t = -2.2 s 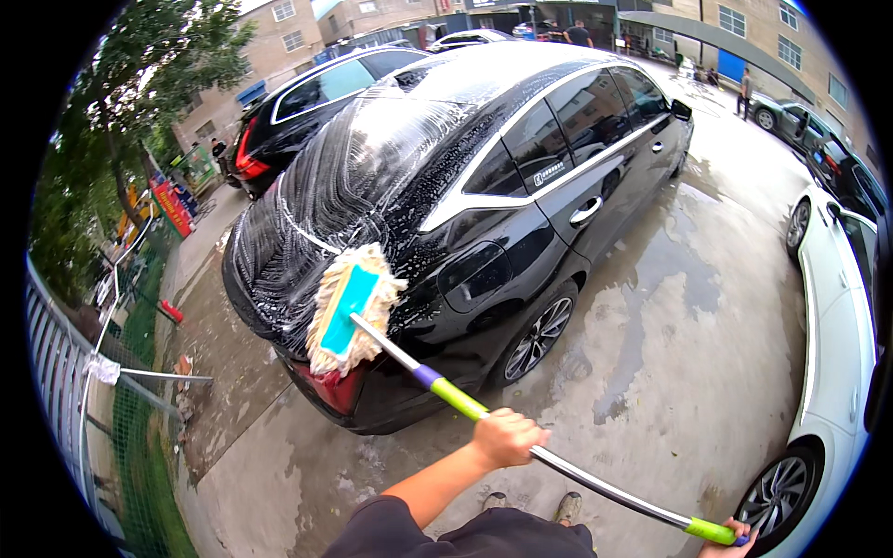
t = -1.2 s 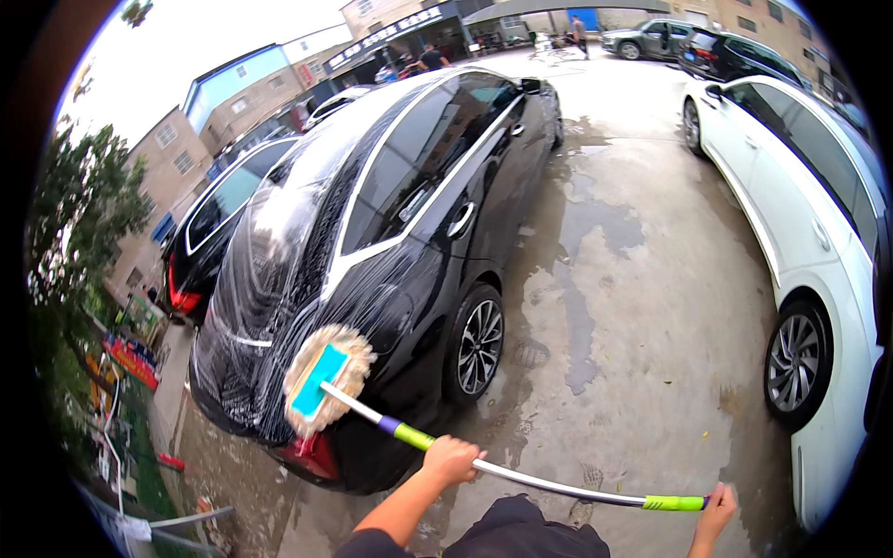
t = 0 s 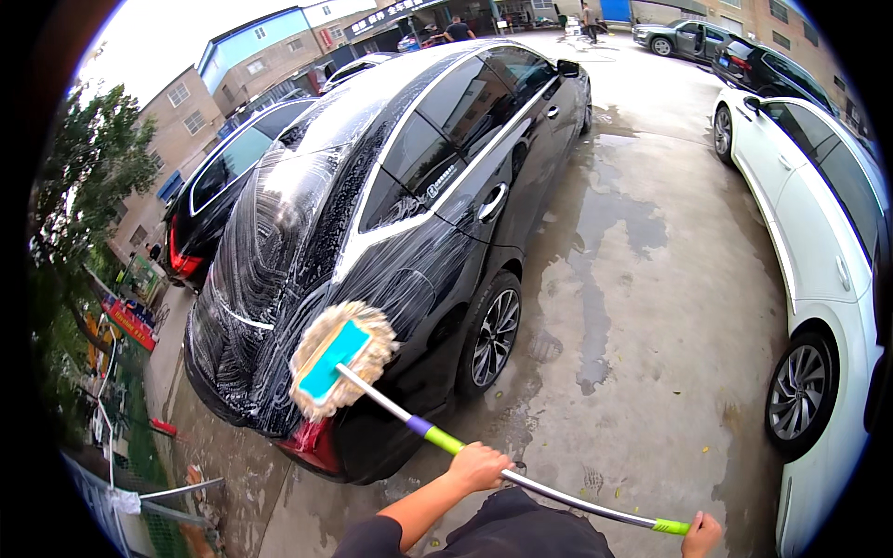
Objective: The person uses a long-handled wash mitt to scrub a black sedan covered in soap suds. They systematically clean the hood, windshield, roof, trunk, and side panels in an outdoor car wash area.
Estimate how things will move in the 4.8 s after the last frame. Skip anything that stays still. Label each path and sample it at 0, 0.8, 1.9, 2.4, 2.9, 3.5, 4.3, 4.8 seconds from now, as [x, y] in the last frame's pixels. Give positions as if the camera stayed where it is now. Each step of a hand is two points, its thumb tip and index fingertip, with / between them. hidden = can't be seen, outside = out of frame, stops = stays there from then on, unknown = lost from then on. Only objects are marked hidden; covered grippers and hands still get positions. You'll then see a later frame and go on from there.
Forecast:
long-handled wash mop with teal head: [433, 435] [392, 312] [497, 303] [490, 191] [507, 248] [510, 193] [489, 134] [533, 144]
left hand: [507, 465]/[496, 466] [461, 348]/[461, 346] [555, 336]/[551, 333] [542, 216]/[540, 213] [561, 262]/[559, 260] [567, 184]/[563, 188] [538, 132]/[538, 134] [567, 144]/[567, 146]
right hand: [699, 514]/[698, 527] [630, 467]/[648, 450] [679, 412]/[696, 406] [699, 323]/[715, 324] [709, 329]/[714, 330] [701, 261]/[706, 260] [667, 205]/[672, 203] [684, 199]/[688, 198]

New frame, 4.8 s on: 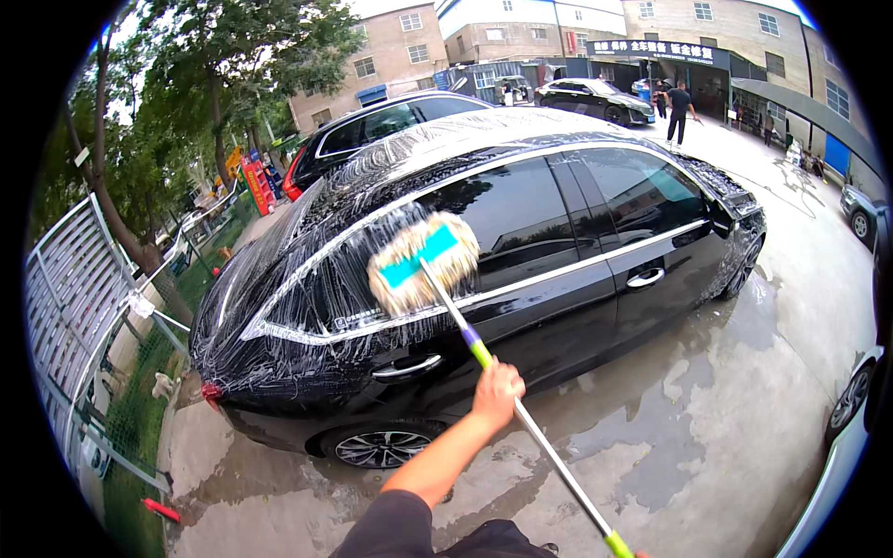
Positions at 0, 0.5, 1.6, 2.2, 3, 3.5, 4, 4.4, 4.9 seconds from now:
long-handled wash mop with teal head: [479, 349] [524, 354] [597, 366] [616, 270] [640, 202] [687, 323] [696, 215] [711, 231] [723, 254]
left hand: [520, 383]/[515, 387] [556, 395]/[552, 396] [632, 390]/[630, 390] [651, 305]/[648, 308] [682, 231]/[680, 234] [728, 327]/[724, 329] [723, 243]/[719, 244] [735, 260]/[735, 259] [733, 285]/[734, 284]
right hand: outside outside [687, 528]/[691, 534] [707, 469]/[713, 475] [730, 405]/[740, 412] [777, 449]/[780, 454] [773, 377]/[780, 379] [768, 398]/[776, 402] [752, 417]/[758, 428]

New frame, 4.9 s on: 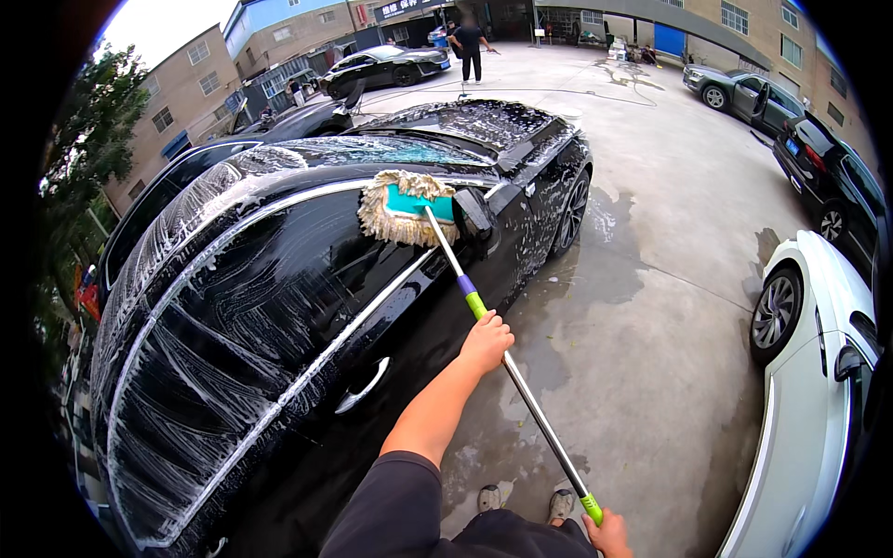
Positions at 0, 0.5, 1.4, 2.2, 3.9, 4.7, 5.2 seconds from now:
long-handled wash mop with teal head: [473, 299] [391, 453] [314, 263] [504, 186] [572, 237] [497, 376] [467, 415]
left hand: [499, 350]/[501, 348] [461, 470]/[447, 476] [390, 291]/[375, 303] [532, 232]/[524, 231] [601, 279]/[592, 275] [539, 418]/[526, 413] [494, 471]/[493, 465]
right hand: [583, 519]/[600, 521] [627, 537]/[642, 527] [616, 470]/[644, 461] [669, 401]/[687, 393] [704, 453]/[711, 455] outside outside

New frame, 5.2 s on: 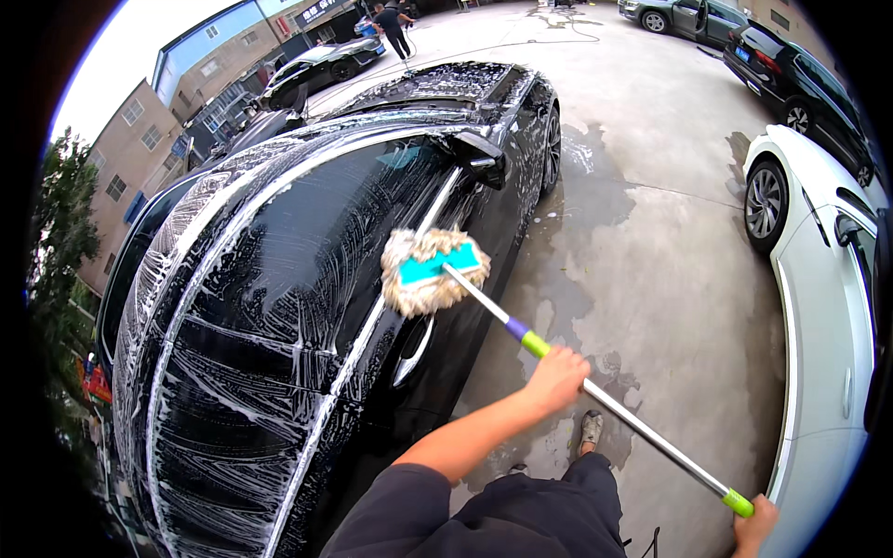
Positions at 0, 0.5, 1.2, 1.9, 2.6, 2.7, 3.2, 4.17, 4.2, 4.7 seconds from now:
long-handled wash mop with teal head: [529, 339] [499, 375] [468, 503] [531, 304] [545, 217] [536, 272] [550, 254] [529, 366] [531, 363] [569, 174]
left hand: [576, 384]/[573, 378] [549, 421]/[539, 417] [532, 516]/[510, 515] [559, 349]/[554, 343] [562, 270]/[562, 261] [561, 320]/[560, 314] [571, 297]/[571, 292] [572, 420]/[573, 411] [573, 412]/[574, 404] [578, 222]/[579, 216]
right hand: [744, 504]/[753, 509] [705, 547]/[708, 556] outside [682, 511]/[690, 513] [648, 435]/[657, 436] [658, 485]/[666, 486] [679, 445]/[682, 443] [700, 524]/[708, 523] [701, 517]/[708, 516] [668, 312]/[672, 308]

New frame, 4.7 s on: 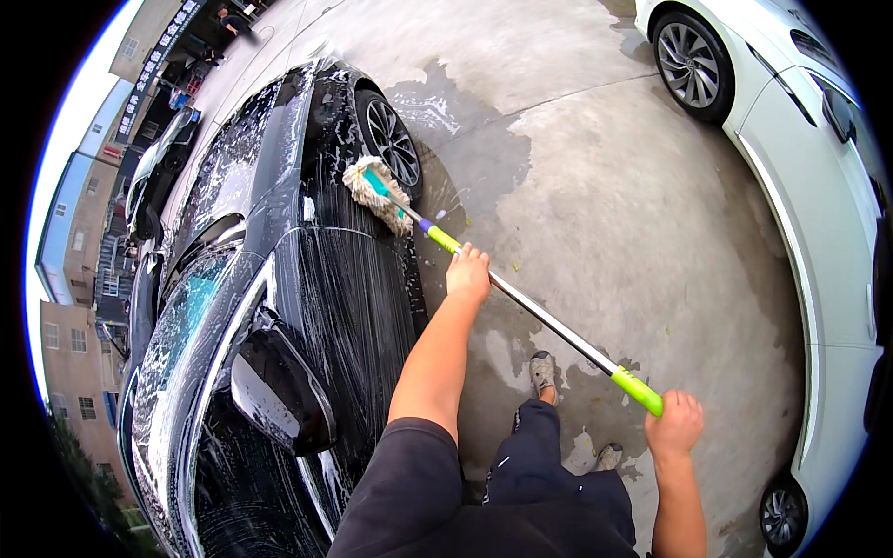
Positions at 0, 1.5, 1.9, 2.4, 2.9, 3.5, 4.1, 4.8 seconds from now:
long-handled wash mop with teal head: [434, 233] [483, 351] [511, 437] [450, 231] [500, 379] [453, 263] [483, 356] [528, 518]
left hand: [486, 279]/[482, 268] [554, 378]/[548, 374] [578, 452]/[572, 450] [509, 271]/[506, 264] [568, 412]/[564, 409] [502, 296]/[503, 295] [545, 381]/[540, 372] [586, 524]/[579, 518]
right hand: [664, 408]/[670, 409] [733, 422]/[753, 407] [736, 454]/[756, 438] [647, 350]/[674, 347] [723, 453]/[747, 441] [602, 363]/[634, 361] [661, 440]/[688, 430] [691, 552]/[712, 542]

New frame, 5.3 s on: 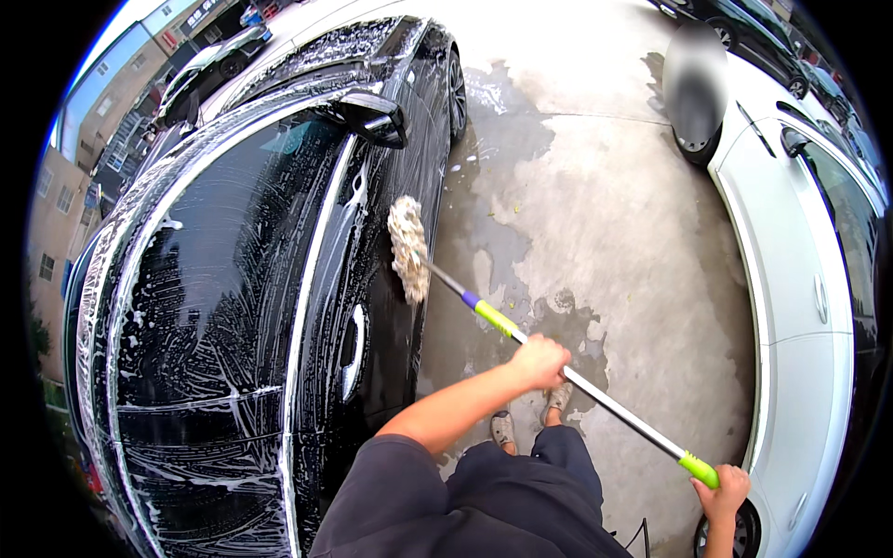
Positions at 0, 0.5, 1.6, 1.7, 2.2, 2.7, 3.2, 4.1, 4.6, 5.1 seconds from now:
long-handled wash mop with teal head: [481, 308] [467, 338] [471, 377] [469, 365] [470, 501] [478, 360] [473, 456] [480, 402] [457, 557] [439, 522]
left hand: [557, 372]/[550, 367] [528, 408]/[525, 399] [517, 432]/[512, 423] [517, 422]/[510, 412] [538, 541]/[538, 531] [525, 410]/[520, 402] [528, 509]/[525, 501] [530, 448]/[526, 440] outside [512, 544]/[508, 543]
right hand: [691, 483]/[715, 477] [623, 522]/[638, 525] [619, 542]/[622, 543] [614, 538]/[619, 540] outside [652, 518]/[654, 518] outside [649, 543]/[654, 543] outside outside

